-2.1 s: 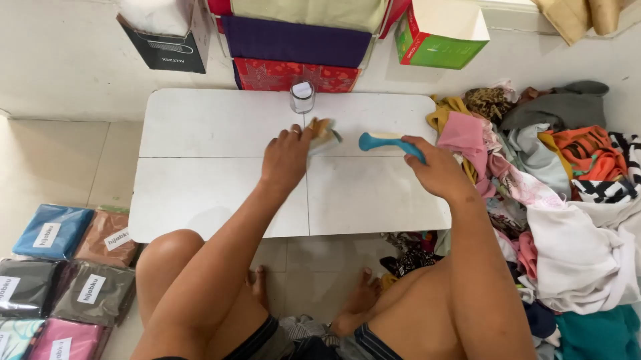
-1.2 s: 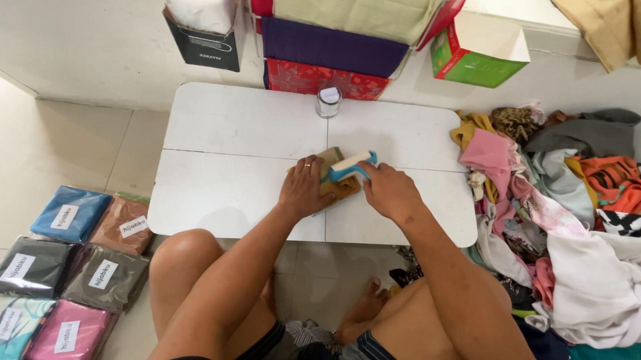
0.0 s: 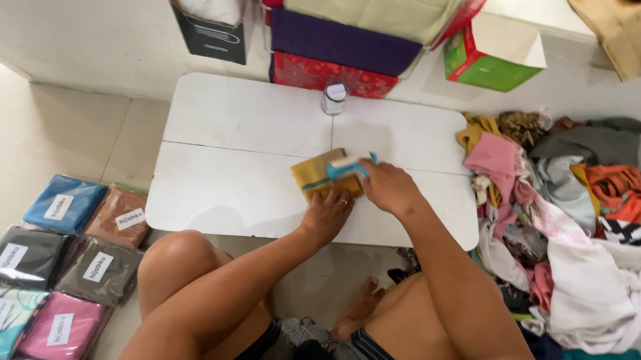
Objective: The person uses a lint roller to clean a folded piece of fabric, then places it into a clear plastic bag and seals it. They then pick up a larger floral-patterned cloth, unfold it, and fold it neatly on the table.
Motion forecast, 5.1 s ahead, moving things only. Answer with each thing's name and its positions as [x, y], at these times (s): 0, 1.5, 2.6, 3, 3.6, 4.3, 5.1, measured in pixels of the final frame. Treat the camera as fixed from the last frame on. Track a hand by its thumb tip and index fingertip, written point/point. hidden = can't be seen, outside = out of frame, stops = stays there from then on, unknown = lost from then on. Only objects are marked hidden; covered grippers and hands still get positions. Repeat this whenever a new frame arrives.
blue lint roller: [351, 167] [316, 188] [353, 192] [399, 151] [344, 159] [358, 176] [500, 51]
folded yellow patterned fabric: [325, 177] [326, 183] [330, 181] [331, 178] [335, 186] [331, 186] [336, 191]
left hand: [332, 217]/[349, 203] [294, 164]/[293, 142] [304, 176]/[311, 169] [332, 204]/[344, 186] [324, 234]/[333, 208] [327, 242]/[335, 214] [329, 218]/[326, 194]
right hand: [365, 179]/[361, 163] [329, 207]/[323, 189] [382, 192]/[365, 179] [426, 166]/[415, 147] [365, 174]/[360, 157] [381, 188]/[372, 170] [517, 69]/[535, 49]

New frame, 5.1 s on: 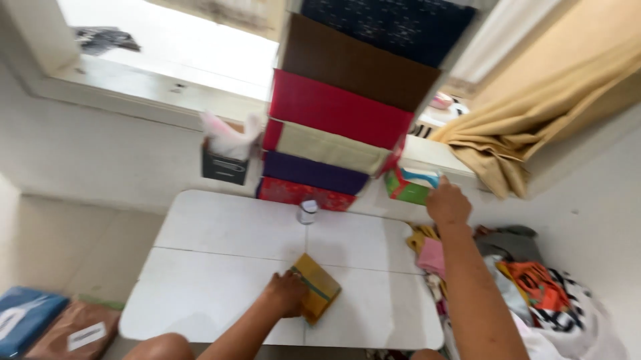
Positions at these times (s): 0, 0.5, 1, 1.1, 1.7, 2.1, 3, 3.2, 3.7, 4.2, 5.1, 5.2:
blue lint roller: [421, 179] [430, 189] stops
folded yellow patterned fabric: [312, 288] [312, 288] [308, 286] [309, 286] [312, 287] [314, 291] [310, 289] [310, 289] [310, 289] [310, 289] [329, 280] [351, 273]
clear plastic bag: hidden hidden hidden hidden [240, 135] [294, 133] [316, 269] [300, 266] [240, 254] [253, 256] [248, 276] [254, 279]
left hand: [307, 316]/[303, 293] [283, 184]/[276, 184] [251, 135]/[246, 137] [261, 135]/[246, 141] [256, 119]/[257, 120] [310, 131]/[311, 137] [278, 258]/[281, 255] [272, 256]/[264, 241] [199, 252]/[194, 231] [235, 280]/[236, 232] [277, 284]/[273, 256] [286, 283]/[290, 259]
right hand: [433, 190]/[442, 178] [321, 302]/[311, 274] [308, 316]/[307, 302] [309, 316]/[310, 301] [317, 324]/[311, 299] [318, 300]/[314, 278] [374, 272]/[353, 258] [341, 271]/[337, 261] [274, 263]/[274, 246] [275, 254]/[275, 257] [333, 282]/[339, 273] [355, 272]/[357, 258]

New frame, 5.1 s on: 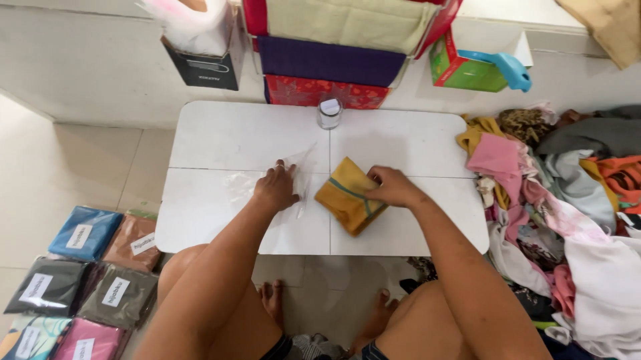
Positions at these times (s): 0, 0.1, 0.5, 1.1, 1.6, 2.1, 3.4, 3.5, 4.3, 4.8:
folded yellow patterned fabric: [352, 196] [376, 188] [440, 178] [421, 193] [385, 205] [370, 216] [394, 199] [394, 203] [389, 202] [379, 194]
clear plastic bag: [270, 190] [276, 193] [326, 196] [310, 177] [310, 177] [310, 177] [324, 186] [325, 189] [323, 186] [332, 183]
left hand: [299, 199]/[292, 169] [308, 198]/[312, 171] [368, 212]/[369, 194] [376, 158]/[401, 149] [369, 186]/[367, 161] [345, 192]/[364, 185] [340, 200]/[341, 192] [340, 196]/[340, 187] [345, 192]/[344, 189] [352, 188]/[353, 184]
right hand: [359, 196]/[367, 184] [384, 185]/[388, 168] [451, 172]/[453, 150] [432, 169]/[440, 146] [394, 204]/[392, 172] [393, 207]/[394, 193] [392, 209]/[392, 191] [392, 213]/[394, 197] [388, 210]/[390, 196] [381, 208]/[385, 167]

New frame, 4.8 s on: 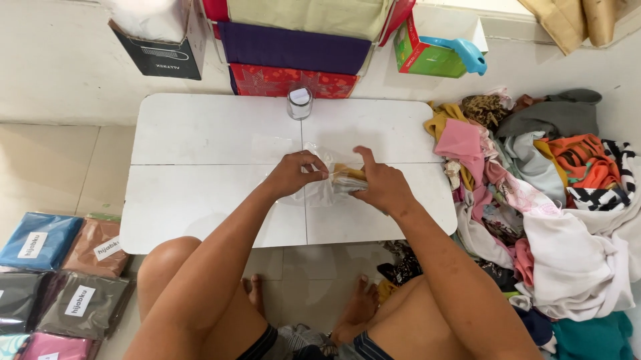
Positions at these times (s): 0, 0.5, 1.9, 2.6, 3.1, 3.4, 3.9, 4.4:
folded yellow patterned fabric: [352, 179] [364, 149] [324, 176] [327, 163] [314, 185] [311, 182] [314, 174] [318, 165]
clear plastic bag: [306, 172] [317, 117] [287, 157] [280, 142] [282, 144] [283, 155] [291, 157] [302, 149]
left hand: [325, 175]/[326, 172] [291, 134]/[244, 128] [269, 149]/[307, 142] [271, 145]/[301, 133] [284, 145]/[295, 150] [289, 151]/[316, 154] [272, 140]/[315, 145] [269, 135]/[322, 146]
right hand: [355, 194]/[356, 154] [357, 156]/[370, 129] [337, 161]/[363, 144] [309, 203]/[311, 157] [314, 191]/[298, 157] [284, 223]/[286, 166] [331, 195]/[320, 172] [334, 220]/[323, 163]

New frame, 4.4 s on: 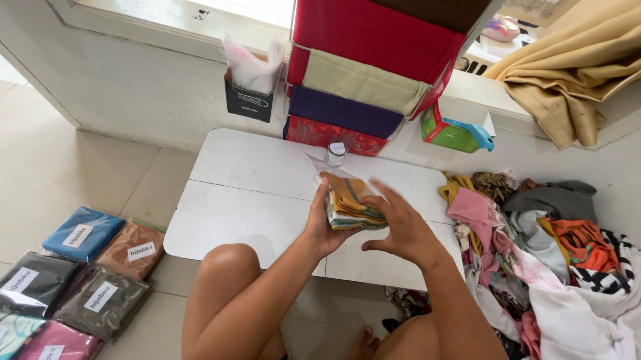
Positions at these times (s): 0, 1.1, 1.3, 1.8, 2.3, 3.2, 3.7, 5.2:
folded yellow patterned fabric: [354, 203] [369, 209] [368, 205] [358, 228] [352, 216] [323, 216] [310, 216] [311, 217]
clear plastic bag: [343, 188] [365, 208] [366, 207] [360, 218] [363, 200] [340, 204] [326, 208] [324, 212]
left hand: [322, 172]/[357, 190] [348, 206]/[348, 194] [352, 208]/[349, 184] [352, 207]/[352, 196] [368, 194]/[363, 166] [330, 200]/[323, 191] [340, 231]/[325, 197] [343, 177]/[337, 174]
right hand: [360, 253]/[359, 202] [379, 219]/[389, 184] [384, 212]/[387, 186] [389, 207]/[384, 198] [355, 227]/[355, 204] [344, 210]/[341, 211] [343, 231]/[349, 233] [350, 144]/[346, 145]

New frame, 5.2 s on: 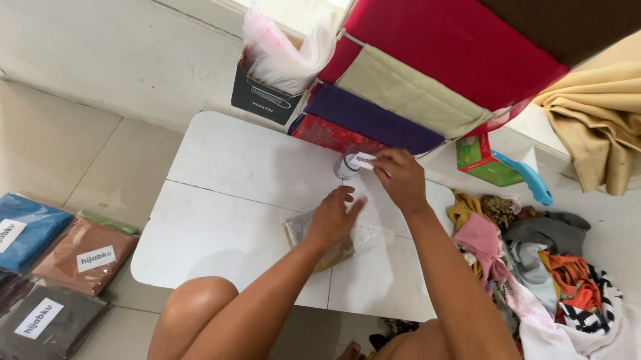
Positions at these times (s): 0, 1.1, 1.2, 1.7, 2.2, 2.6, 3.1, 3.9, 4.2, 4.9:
folded yellow patterned fabric: [319, 241] [322, 241] [322, 241] [320, 241] [325, 240] [353, 235] [387, 284] [398, 284] [396, 270] [393, 266]
clear plastic bag: [335, 237] [333, 233] [333, 233] [330, 236] [338, 234] [365, 227] [404, 256] [405, 253] [400, 246] [396, 244]
white hijabku label: [365, 160] [377, 213] [374, 219] [362, 223] [365, 224] [387, 227] [419, 261] [408, 258] [403, 255] [396, 247]
left hand: [364, 199]/[353, 191] [325, 204]/[314, 196] [324, 203]/[312, 197] [317, 214]/[310, 205] [332, 225]/[318, 210] [369, 222]/[353, 207] [409, 265]/[392, 242] [411, 263]/[398, 240] [412, 258]/[397, 238] [415, 256]/[401, 237]
right hand: [376, 161]/[372, 162] [387, 214]/[379, 207] [388, 210]/[373, 207] [367, 227]/[363, 220] [365, 233]/[366, 229] [381, 240]/[383, 230] [416, 280]/[423, 263] [421, 267]/[418, 255] [412, 260]/[408, 253] [402, 259]/[400, 247]

